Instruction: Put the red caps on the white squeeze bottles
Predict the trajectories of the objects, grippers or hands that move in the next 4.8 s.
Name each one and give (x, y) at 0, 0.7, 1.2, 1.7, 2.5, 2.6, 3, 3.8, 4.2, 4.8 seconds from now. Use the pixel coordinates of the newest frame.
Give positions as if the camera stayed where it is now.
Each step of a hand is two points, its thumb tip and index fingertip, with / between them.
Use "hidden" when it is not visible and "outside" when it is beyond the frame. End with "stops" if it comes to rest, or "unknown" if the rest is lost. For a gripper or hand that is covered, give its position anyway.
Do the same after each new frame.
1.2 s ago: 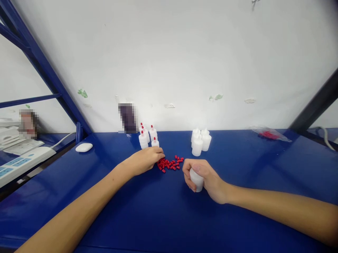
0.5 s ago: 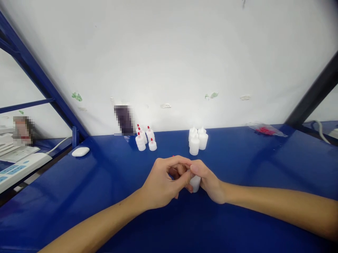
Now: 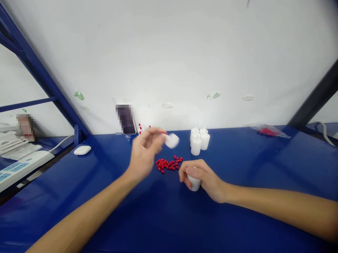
stack of white nozzle tops: (194, 182) (194, 181) (188, 189) (193, 177) (196, 179) (195, 177) (197, 176) (198, 177) (195, 176) (193, 178)
white nozzle top: (172, 141) (145, 137) (142, 138) hidden hidden hidden hidden hidden hidden hidden
white nozzle top: hidden hidden hidden hidden hidden (187, 164) (153, 135) stops
small red cap: hidden hidden hidden (170, 147) (181, 154) (183, 155) (151, 129) (152, 132) stops
left hand: (166, 139)/(167, 137) (152, 135)/(151, 136) (155, 162)/(158, 165) (171, 152)/(170, 153) (193, 168)/(194, 168) (181, 153)/(182, 153) (150, 130)/(152, 130) (157, 158)/(160, 160) (185, 161)/(184, 159) (196, 171)/(194, 170)
right hand: (185, 169)/(185, 184) (187, 166)/(188, 187) (182, 192)/(183, 202) (185, 161)/(184, 182) (188, 162)/(190, 182) (189, 157)/(184, 176) (180, 191)/(185, 181) (189, 166)/(190, 183) (190, 161)/(188, 183) (188, 162)/(191, 183)

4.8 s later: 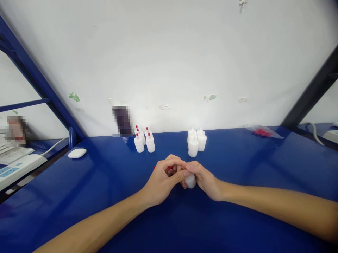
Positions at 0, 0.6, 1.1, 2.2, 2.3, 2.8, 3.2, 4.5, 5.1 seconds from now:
stack of white nozzle tops: (190, 181) (194, 188) (190, 179) (195, 189) (195, 187) (185, 178) (185, 178) hidden (196, 176)
left hand: (193, 173)/(191, 172) (192, 179)/(190, 181) (142, 152)/(142, 153) (158, 167)/(157, 168) (159, 163)/(160, 164) (174, 167)/(176, 166) (177, 171)/(186, 168) (137, 143)/(135, 142) (145, 150)/(147, 147)
right hand: (185, 164)/(188, 185) (183, 175)/(174, 174) (178, 184)/(186, 191) (184, 180)/(186, 188) (186, 177)/(187, 188) (183, 187)/(180, 189) (183, 183)/(180, 189) (179, 176)/(183, 186) (186, 180)/(192, 188)

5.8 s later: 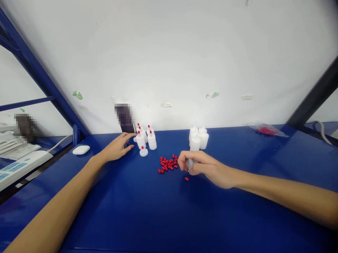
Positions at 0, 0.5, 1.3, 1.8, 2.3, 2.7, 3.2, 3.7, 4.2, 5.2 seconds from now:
stack of white nozzle tops: (190, 164) (197, 163) hidden hidden hidden hidden (195, 176) (194, 177) (198, 180) hidden
white nozzle top: (131, 140) (125, 141) (143, 146) (144, 148) stops
small red cap: hidden (130, 142) (141, 141) (143, 142) (144, 145) (144, 145) (144, 145) (144, 145) (144, 145) hidden
left hand: (134, 146)/(137, 135) (129, 144)/(132, 140) (145, 144)/(142, 144) (154, 155)/(144, 158) (166, 182)/(160, 181) (169, 181)/(162, 185) (189, 161)/(189, 167) (190, 162)/(195, 169) (198, 182)/(198, 177) (142, 140)/(140, 141)
right hand: (192, 173)/(185, 173) (188, 170)/(194, 173) (181, 169)/(190, 169) (186, 172)/(186, 177) (190, 187)/(200, 191) (188, 180)/(198, 187) (189, 160)/(191, 175) (187, 157)/(184, 174) (186, 167)/(182, 164) (199, 132)/(195, 127)

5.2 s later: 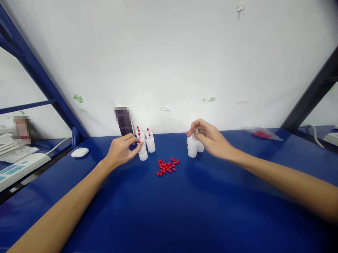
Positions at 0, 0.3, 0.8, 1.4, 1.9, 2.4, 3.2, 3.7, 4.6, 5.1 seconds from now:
stack of white nozzle tops: (192, 148) (191, 149) (193, 153) (192, 172) (192, 172) (193, 176) (192, 176) (195, 177) (193, 176) (192, 178)
small red cap: hidden hidden hidden hidden hidden (185, 155) (189, 161) (167, 150) (140, 138) (139, 142)
left hand: (141, 143)/(139, 144) (139, 143)/(138, 144) (140, 145)/(140, 144) (153, 162)/(164, 160) (162, 155)/(168, 153) (188, 158)/(188, 153) (190, 164)/(197, 155) (201, 165)/(200, 160) (139, 139)/(140, 138) (158, 170)/(162, 168)
right hand: (196, 136)/(192, 131) (192, 139)/(190, 136) (191, 144)/(190, 145) (189, 164)/(190, 173) (188, 152)/(188, 170) (191, 151)/(189, 177) (188, 152)/(186, 176) (191, 155)/(189, 175) (186, 159)/(185, 177) (189, 166)/(184, 184)

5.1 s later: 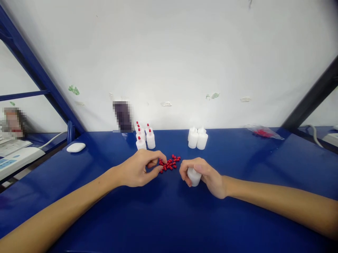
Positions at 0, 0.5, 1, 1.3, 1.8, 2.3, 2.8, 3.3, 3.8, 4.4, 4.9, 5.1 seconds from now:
stack of white nozzle tops: (194, 176) (192, 180) (192, 180) (191, 182) (190, 185) (194, 174) (192, 176) (191, 175) (194, 176) hidden hidden hidden
small red cap: hidden hidden (184, 169) (174, 162) (161, 154) (152, 148) stops
left hand: (158, 167)/(163, 166) (160, 169)/(163, 170) (186, 171)/(186, 174) (189, 174)/(188, 177) (189, 179)/(188, 182) (152, 149)/(151, 147) (153, 150)/(155, 148) (156, 162)/(159, 162) (155, 160)/(154, 161) (186, 184)/(188, 183) (188, 188)/(189, 187) (186, 187)/(189, 185)
right hand: (192, 164)/(186, 183) (187, 162)/(189, 188) (186, 162)/(184, 187) (183, 166)/(187, 189) (181, 174)/(182, 189) (176, 188)/(179, 173) (185, 168)/(181, 181) (187, 163)/(186, 184) (186, 163)/(192, 182) (185, 183)/(184, 192) (182, 191)/(180, 194) (185, 192)/(179, 190)

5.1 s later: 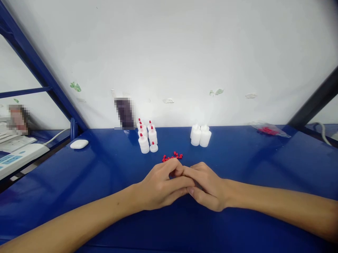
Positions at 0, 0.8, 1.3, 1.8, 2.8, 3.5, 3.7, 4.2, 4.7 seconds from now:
stack of white nozzle tops: hidden (195, 173) (196, 176) (202, 178) (190, 179) (193, 174) (193, 173) (191, 176) hidden
white nozzle top: hidden (164, 148) (153, 143) (153, 136) (152, 134) stops
left hand: (189, 185)/(191, 183) (159, 149)/(159, 146) (149, 141)/(153, 137) (152, 144)/(157, 140) (149, 141)/(152, 139) (167, 173)/(161, 172) (172, 173)/(168, 171) (191, 172)/(192, 172) (189, 173)/(191, 176)
right hand: (188, 190)/(181, 188) (184, 177)/(178, 171) (188, 188)/(184, 184) (193, 189)/(191, 186) (180, 189)/(172, 194) (187, 166)/(186, 181) (187, 163)/(184, 178) (189, 164)/(184, 183) (185, 169)/(186, 171)

